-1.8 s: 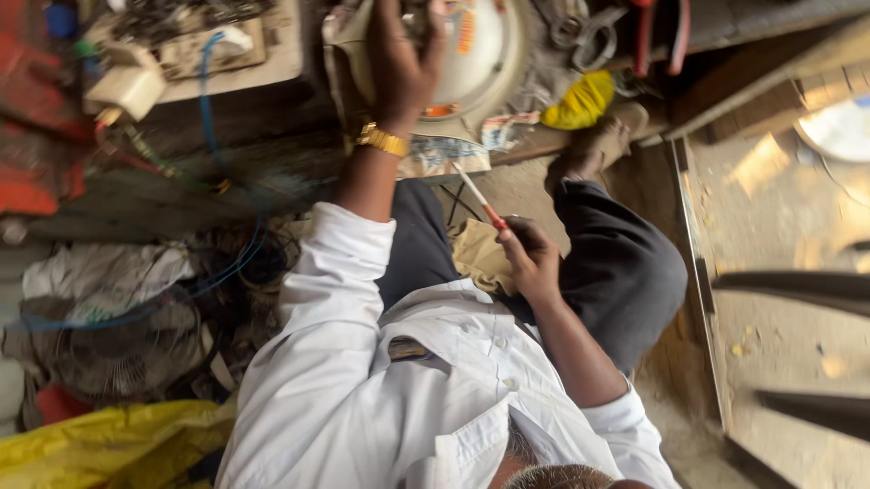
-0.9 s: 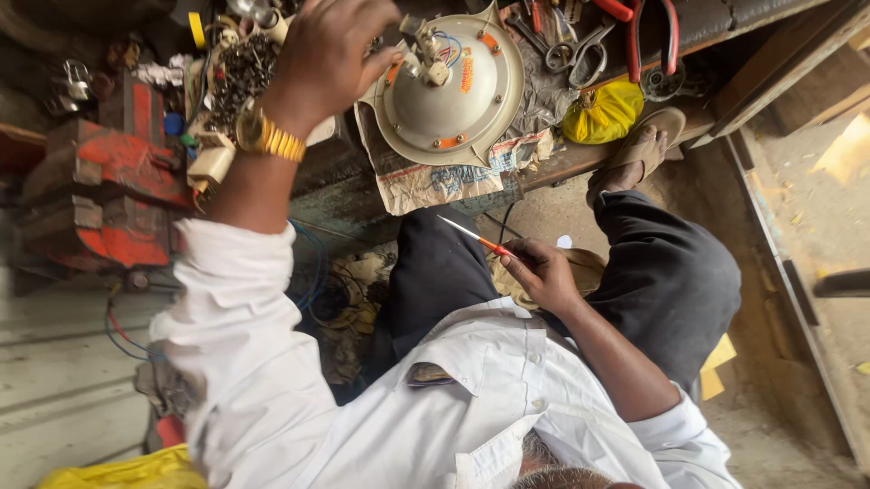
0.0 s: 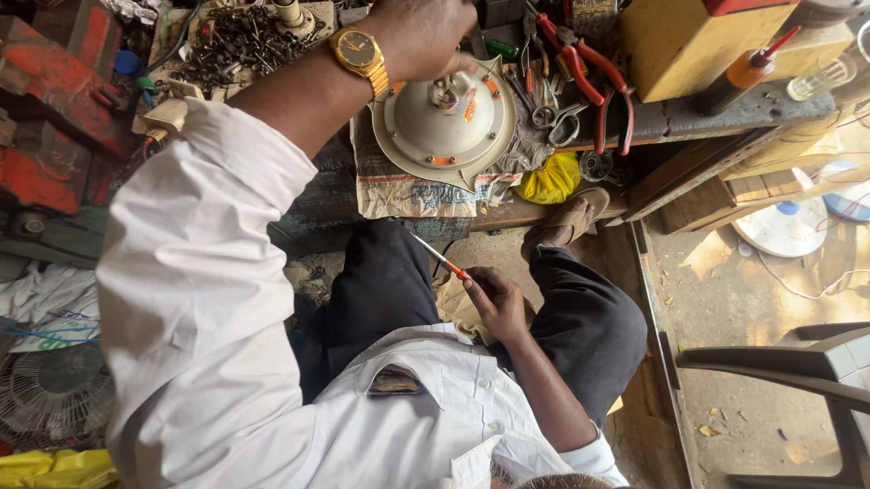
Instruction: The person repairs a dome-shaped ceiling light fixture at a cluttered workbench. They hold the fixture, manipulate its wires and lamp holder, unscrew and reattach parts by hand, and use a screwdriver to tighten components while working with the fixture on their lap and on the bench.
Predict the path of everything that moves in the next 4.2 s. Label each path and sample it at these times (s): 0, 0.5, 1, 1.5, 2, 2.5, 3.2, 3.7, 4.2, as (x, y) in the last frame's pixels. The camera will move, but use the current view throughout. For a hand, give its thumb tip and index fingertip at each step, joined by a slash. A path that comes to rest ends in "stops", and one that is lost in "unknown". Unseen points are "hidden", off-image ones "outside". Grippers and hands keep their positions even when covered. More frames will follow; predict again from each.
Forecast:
cream dome-shaped ceiling fixture: (443, 117) (446, 115) (451, 114) (449, 109) (450, 119) (459, 114) (471, 108) stops
red-handled screwdriver: (446, 262) (447, 259) (450, 259) (448, 255) (448, 266) (456, 265) (466, 259) stops
left hand: (470, 70)/(451, 35) (465, 82)/(450, 52) stops
right hand: (465, 282)/(468, 276) (468, 282)/(470, 275) (470, 280)/(472, 272) (468, 275)/(470, 268) (468, 287)/(470, 279) (478, 287)/(478, 278) (487, 282)/(489, 274) stops

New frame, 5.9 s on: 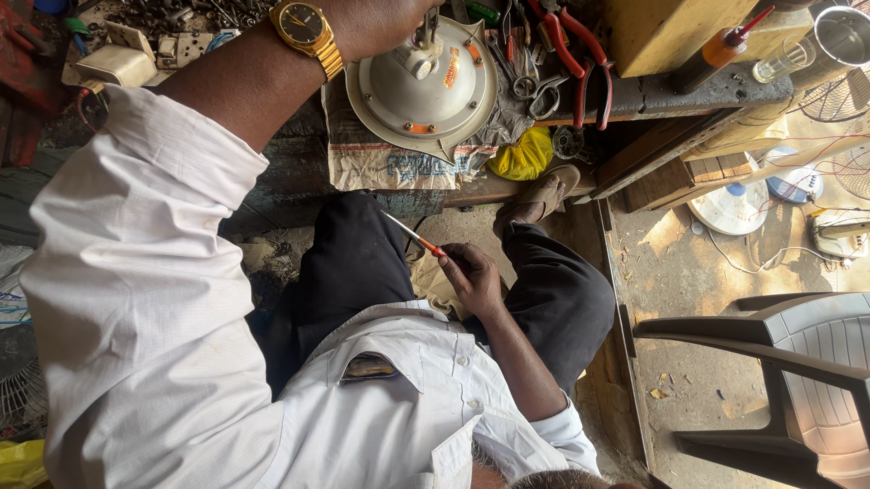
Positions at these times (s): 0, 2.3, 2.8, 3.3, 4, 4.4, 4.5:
red-handled screwdriver: (419, 238) (398, 232) (387, 223) (381, 180) (398, 122) (375, 139) (372, 132)
right hand: (440, 259)/(442, 251) (418, 254)/(423, 246) (408, 241)/(413, 234) (413, 200)/(419, 193) (426, 136)/(433, 132) (396, 157)/(401, 152) (394, 153)/(399, 149)

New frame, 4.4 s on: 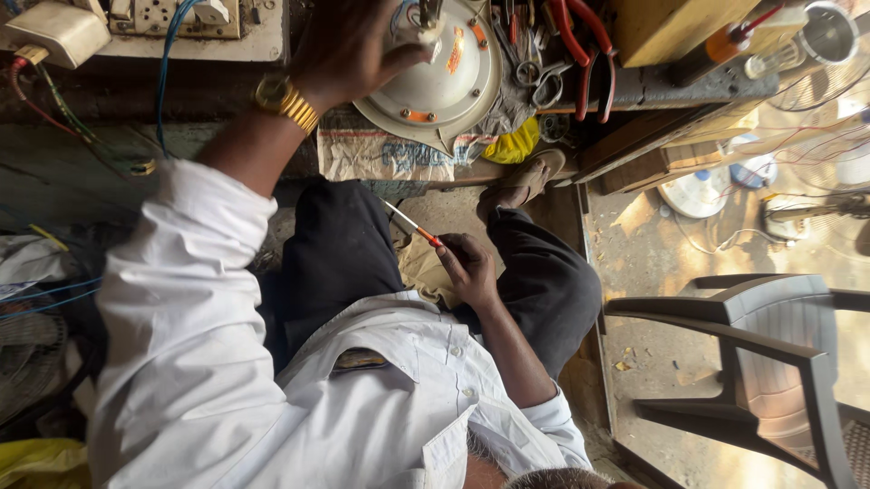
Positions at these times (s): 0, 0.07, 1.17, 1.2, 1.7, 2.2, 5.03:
cream dome-shaped ceiling fixture: (429, 63) (422, 65) (347, 25) (348, 21) (355, 13) (362, 17) (453, 25)
red-handled screwdriver: (419, 228) (416, 223) outside outside outside outside hidden
right hand: (439, 249)/(440, 241) (438, 246)/(438, 239) outside outside outside outside unknown

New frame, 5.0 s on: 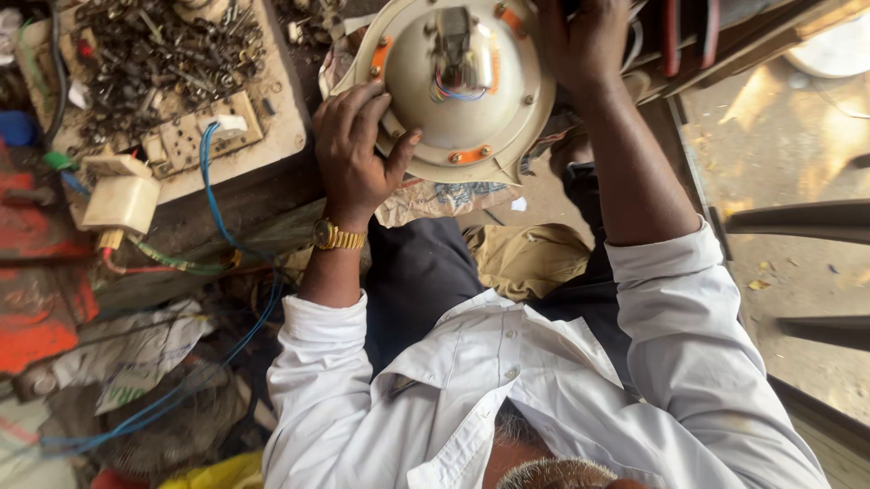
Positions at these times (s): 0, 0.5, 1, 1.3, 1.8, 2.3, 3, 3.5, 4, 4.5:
cream dome-shaped ceiling fixture: (453, 82) (473, 85) (479, 89) (476, 87) (471, 88) (472, 88) (472, 89) (473, 89) (478, 89) (498, 104)
left hand: (419, 132)/(386, 95) (433, 136)/(400, 99) (434, 127)/(395, 73) (435, 127)/(397, 73) (432, 129)/(395, 79) (433, 129)/(396, 79) (432, 128)/(395, 80) (432, 127)/(398, 81) (437, 132)/(401, 85) (523, 37)/outside

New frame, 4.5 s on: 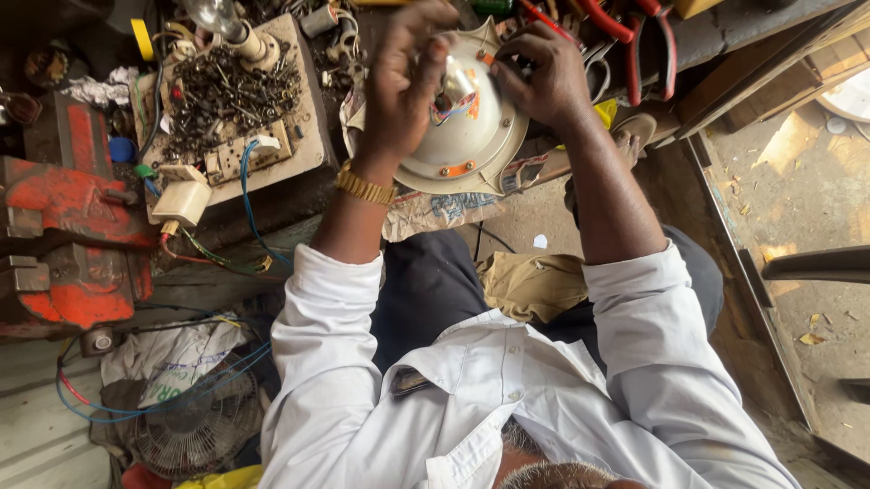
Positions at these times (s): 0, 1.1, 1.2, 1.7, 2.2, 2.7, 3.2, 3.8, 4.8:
cream dome-shaped ceiling fixture: (449, 115) (469, 122) (473, 127) (619, 235) (725, 329) (556, 216) (593, 241) (717, 306) (755, 307)
left hand: (435, 52)/(440, 22) (467, 28)/(467, 47) (463, 28)/(463, 44) (557, 119)/(579, 170) (829, 278)/(737, 310) (653, 121)/(608, 177) (664, 145)/(623, 199) (719, 173)/(660, 221) (739, 180)/(683, 242)
right hand: (495, 69)/(503, 53) (517, 82)/(524, 55) (552, 93)/(563, 58) (551, 199)/(614, 137) (589, 281)/(636, 212) (583, 215)/(578, 168) (564, 284)/(564, 206) unknown

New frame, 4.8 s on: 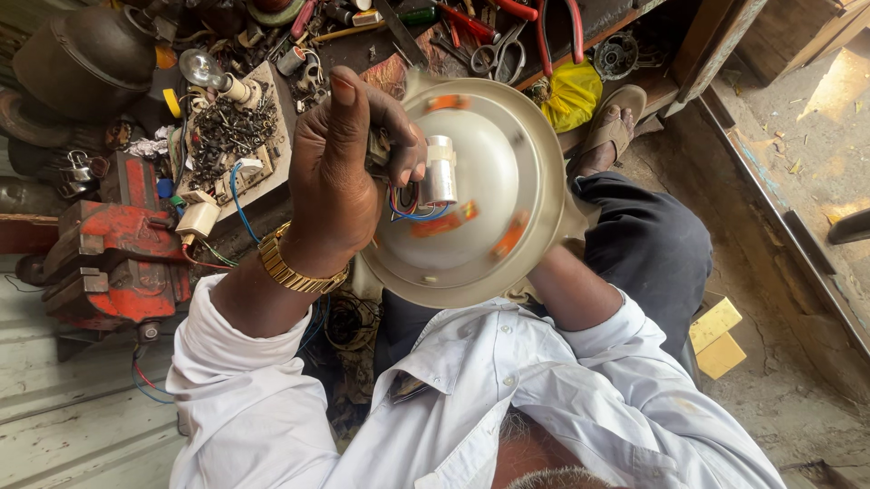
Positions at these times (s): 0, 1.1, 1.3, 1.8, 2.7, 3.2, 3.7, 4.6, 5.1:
cream dome-shaped ceiling fixture: (459, 193) (482, 207) (467, 223) (452, 195) (447, 203) (428, 199) (416, 198) (403, 193) (425, 191)
left hand: (335, 84)/(400, 151) (361, 138)/(424, 196) (359, 141)/(415, 199) (350, 126)/(402, 179) (352, 161)/(404, 207) (287, 148)/(352, 195) (272, 151)/(341, 198) (256, 148)/(328, 192) (268, 150)/(342, 192)

